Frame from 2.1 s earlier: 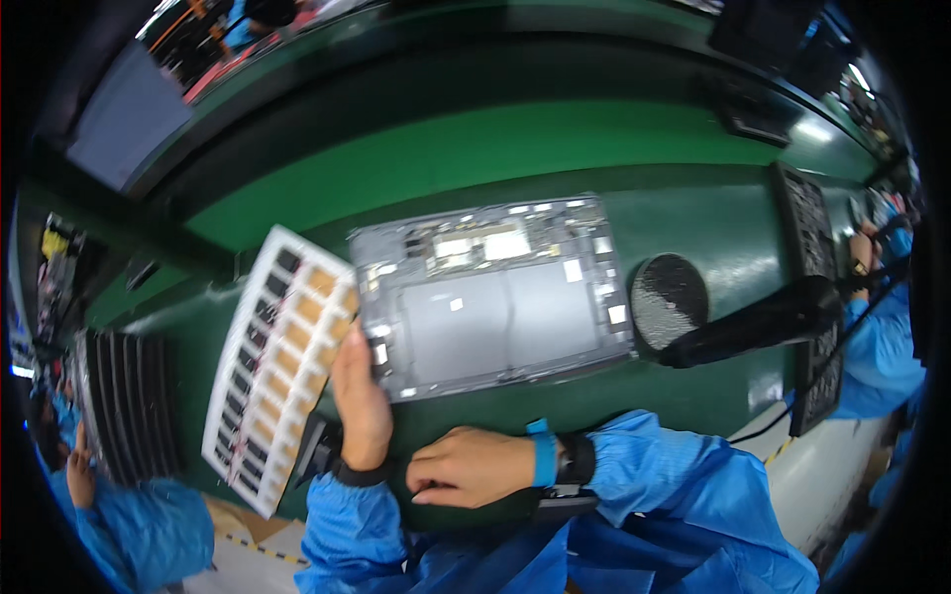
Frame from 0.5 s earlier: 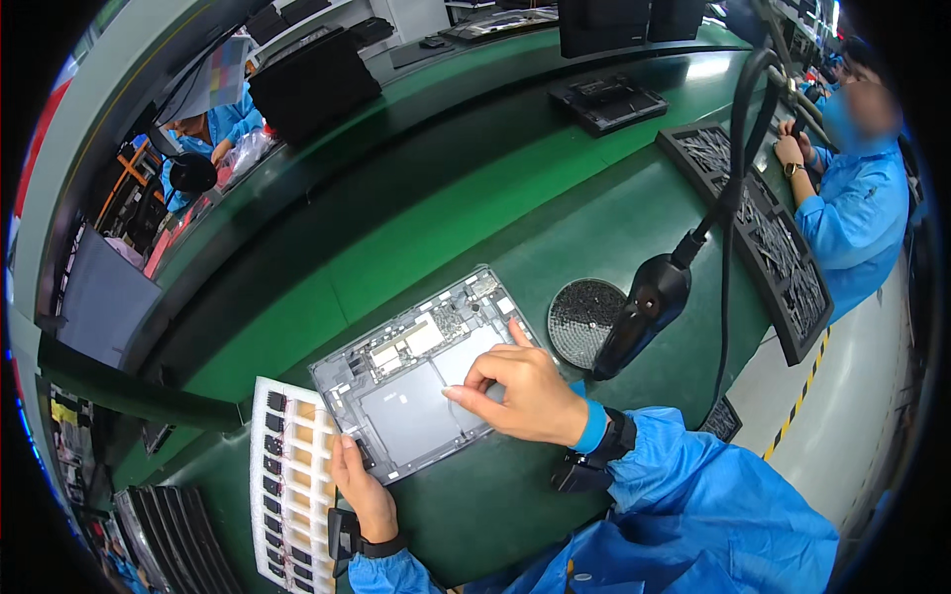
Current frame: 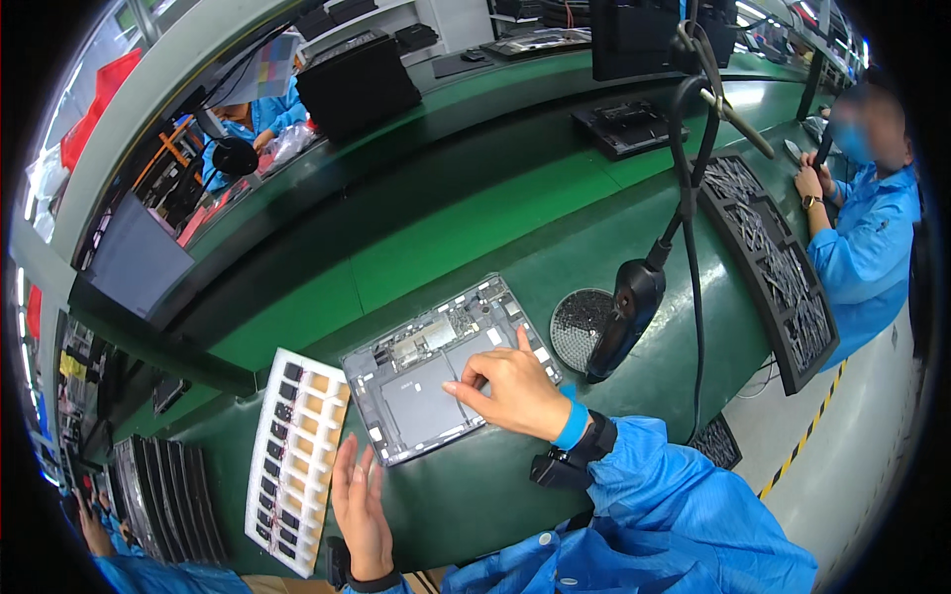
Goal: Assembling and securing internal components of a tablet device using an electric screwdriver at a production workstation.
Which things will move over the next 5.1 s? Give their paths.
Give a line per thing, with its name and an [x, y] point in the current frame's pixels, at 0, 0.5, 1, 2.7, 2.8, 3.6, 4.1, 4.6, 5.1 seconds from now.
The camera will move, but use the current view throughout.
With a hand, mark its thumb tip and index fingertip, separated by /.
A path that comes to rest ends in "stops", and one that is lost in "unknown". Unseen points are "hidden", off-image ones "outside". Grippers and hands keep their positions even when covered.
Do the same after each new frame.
open grey tablet chassis: [449, 367] [440, 369] [444, 385] [449, 428] stops
left hand: [353, 470]/[342, 442] [343, 476]/[339, 465] [341, 442]/[353, 410] [301, 384]/[289, 374] [303, 378]/[291, 368] [275, 360]/[272, 362] [294, 369]/[280, 357] [293, 371]/[287, 361] [282, 382]/[282, 368]
right hand: [452, 388]/[476, 390] [482, 334]/[490, 329] [521, 288]/[517, 272] [496, 338]/[492, 308] [496, 339]/[492, 309] [494, 344]/[492, 312] [492, 347]/[490, 314] [492, 347]/[491, 314] [485, 354]/[485, 320]

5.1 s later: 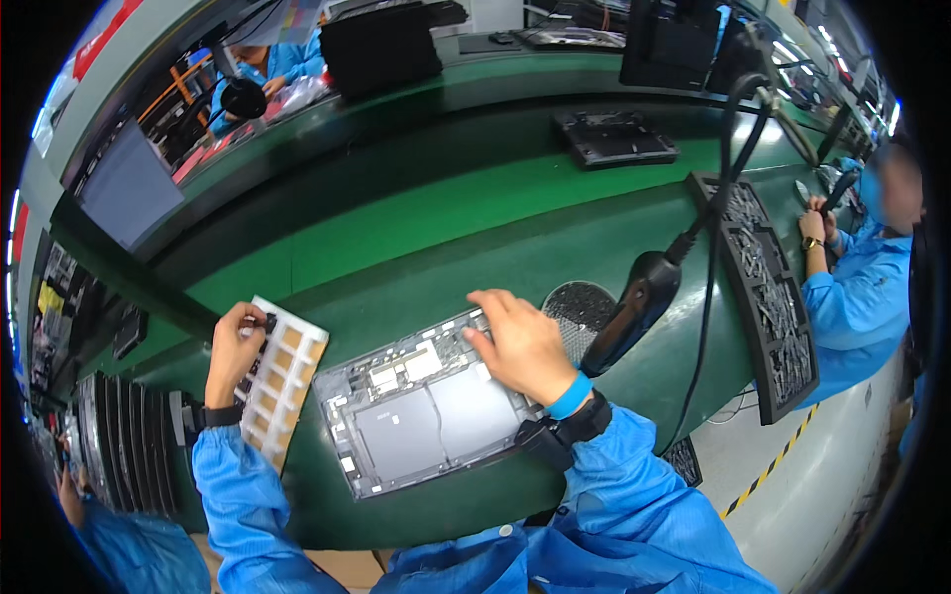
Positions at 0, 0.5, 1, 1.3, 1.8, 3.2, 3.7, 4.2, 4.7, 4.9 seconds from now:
small black speaker module with wires: [266, 322] [270, 320] [277, 366] [329, 394] [312, 431] [328, 416] stops
left hand: [256, 331]/[258, 317] [269, 325]/[268, 318] [274, 359]/[288, 342] [332, 374]/[343, 362] [323, 397]/[320, 385] [344, 430]/[343, 407] [344, 433]/[342, 411] [356, 425]/[339, 408] [351, 415]/[325, 367] [347, 414]/[327, 365]
right hand: [471, 332]/[477, 297] [487, 323]/[491, 291] [480, 321]/[484, 291] [377, 378]/[374, 350] [349, 415]/[344, 398] [350, 403]/[359, 399] [345, 404]/[352, 401] [345, 400]/[348, 399] [361, 434]/[364, 431] [497, 418]/[494, 411]

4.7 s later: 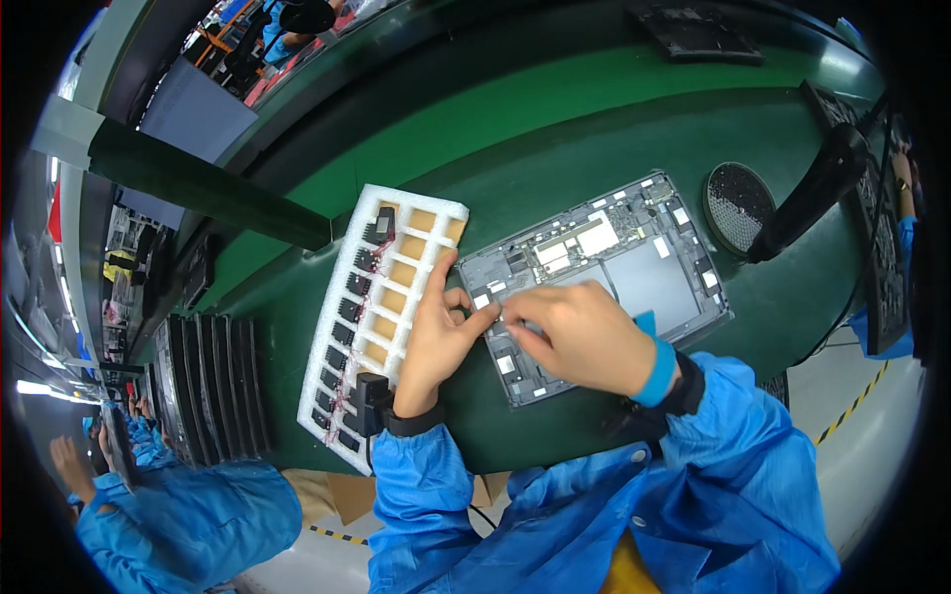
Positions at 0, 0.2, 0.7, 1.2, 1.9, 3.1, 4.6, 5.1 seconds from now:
small black speaker module with wires: [483, 300] [474, 305] [507, 315] stops
black electric screwdriver: [811, 193] [811, 193] [802, 184] [823, 152] [807, 159] [801, 173] [515, 233] [509, 229]
left hand: [494, 311]/[458, 258] [490, 310]/[460, 256] [508, 315]/[489, 258] [499, 319]/[478, 269] [497, 319]/[471, 272] [527, 327]/[499, 261] [537, 317]/[511, 265] [542, 319]/[518, 276]
right hand: [524, 328]/[527, 324] [697, 298]/[700, 287] [774, 196]/[783, 167] [773, 129]/[771, 131] [751, 149]/[754, 141] [808, 148]/[793, 125] [468, 266]/[472, 235] [449, 275]/[448, 243]

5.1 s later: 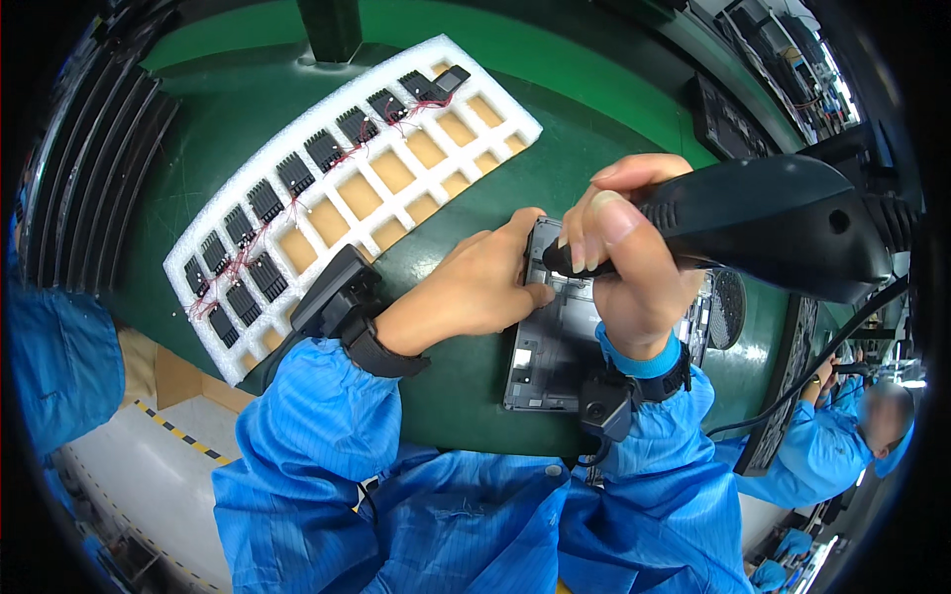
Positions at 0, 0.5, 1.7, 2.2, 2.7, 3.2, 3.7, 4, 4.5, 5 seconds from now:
black electric screwdriver: [736, 223] [809, 295] [814, 353] [805, 339] [804, 351] [745, 307] [717, 301] [707, 317] [728, 313] [808, 380]
left hand: [543, 295]/[535, 237] [538, 300]/[527, 229] [481, 301]/[481, 209] [482, 311]/[483, 210] [519, 296]/[531, 228] [513, 307]/[533, 225] [513, 307]/[536, 223] [516, 307]/[527, 221] [518, 300]/[532, 220] [501, 282]/[495, 186]
right hand: [604, 202]/[603, 165] [765, 266]/[743, 170] [789, 314]/[790, 303] [780, 309]/[780, 302] [825, 343]/[823, 314] [679, 282]/[664, 232] [653, 276]/[634, 229] [608, 294]/[602, 240] [577, 296]/[582, 183] [811, 357]/[812, 326]

